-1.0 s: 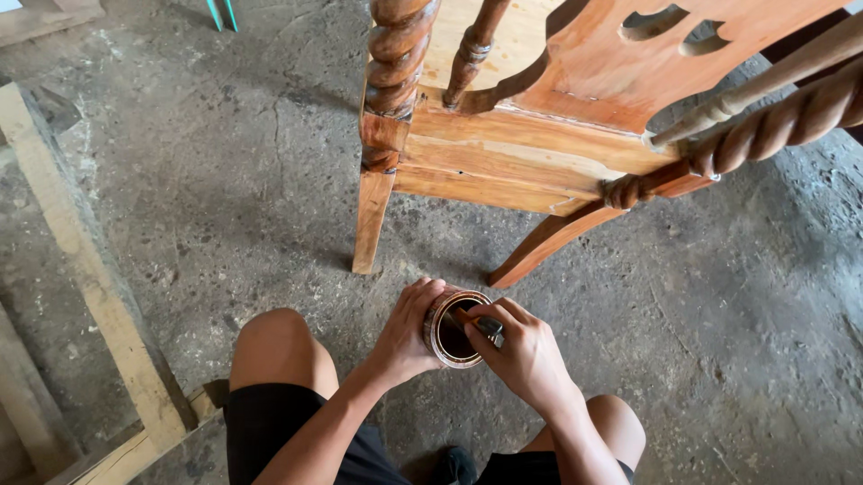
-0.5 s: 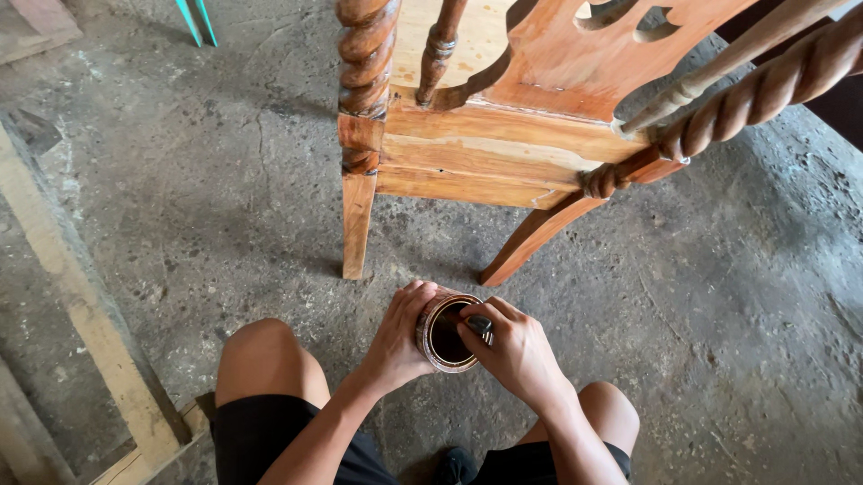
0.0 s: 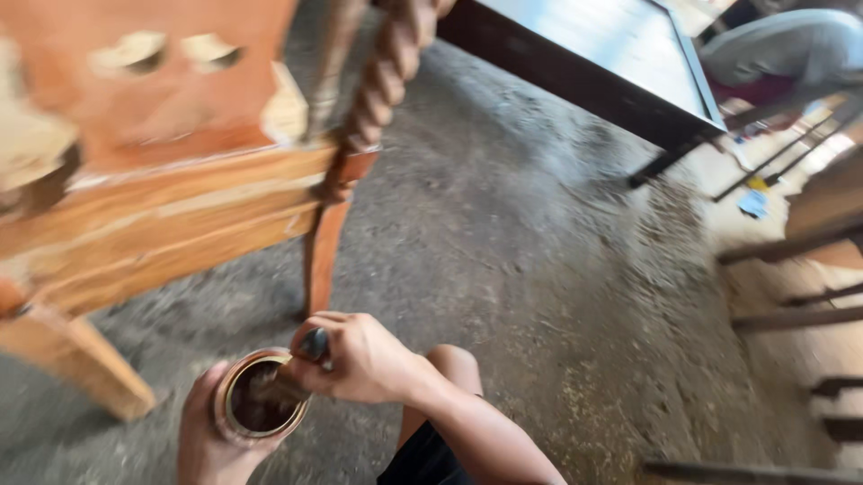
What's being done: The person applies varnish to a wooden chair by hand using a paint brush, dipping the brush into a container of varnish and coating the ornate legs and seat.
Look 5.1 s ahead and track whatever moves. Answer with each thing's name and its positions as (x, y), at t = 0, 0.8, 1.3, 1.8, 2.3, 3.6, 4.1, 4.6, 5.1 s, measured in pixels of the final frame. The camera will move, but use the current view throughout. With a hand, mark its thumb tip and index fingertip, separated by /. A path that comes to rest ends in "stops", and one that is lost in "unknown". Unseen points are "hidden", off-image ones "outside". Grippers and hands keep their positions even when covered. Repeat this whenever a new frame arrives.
open round varnish can: (262, 397) (251, 368) (220, 369) (192, 382) (198, 386) (206, 382) (198, 384) (196, 368) (134, 410)
paint brush with yellow and black handle: (294, 370) (343, 345) (346, 315) (180, 68) (160, 122) (36, 29) (150, 197) (292, 285) (150, 211)
left hand: (293, 422)/(258, 366) (288, 397)/(221, 345) (265, 400)/(184, 345) (248, 404)/(157, 358) (252, 403)/(163, 351) (255, 407)/(166, 353) (252, 408)/(163, 357) (248, 391)/(171, 344) (212, 436)/(86, 370)
right hand: (294, 373)/(303, 356) (360, 333)/(358, 328) (372, 302)/(364, 293) (254, 119)/(265, 102) (232, 154)/(203, 128) (129, 79)/(55, 50) (202, 233)/(173, 213) (313, 285)/(312, 280) (195, 263)/(147, 236)

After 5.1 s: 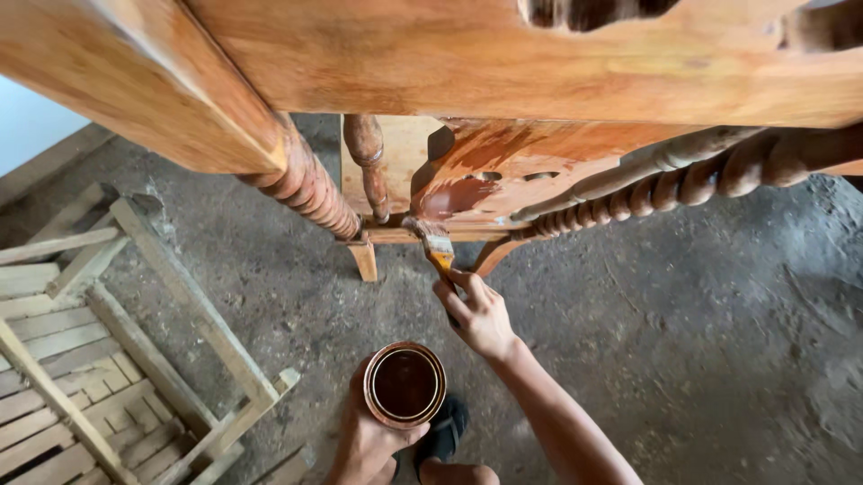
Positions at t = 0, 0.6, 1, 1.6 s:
open round varnish can: (405, 385) (398, 427) (372, 420) (378, 424)
paint brush with yellow and black handle: (441, 261) (466, 276) (501, 267) (503, 270)
left hand: (429, 419)/(393, 353) (433, 467)/(391, 388) (407, 457)/(364, 374) (402, 479)/(390, 389)
right hand: (450, 301)/(435, 284) (475, 307)/(466, 291) (502, 280)/(505, 273) (520, 292)/(518, 286)

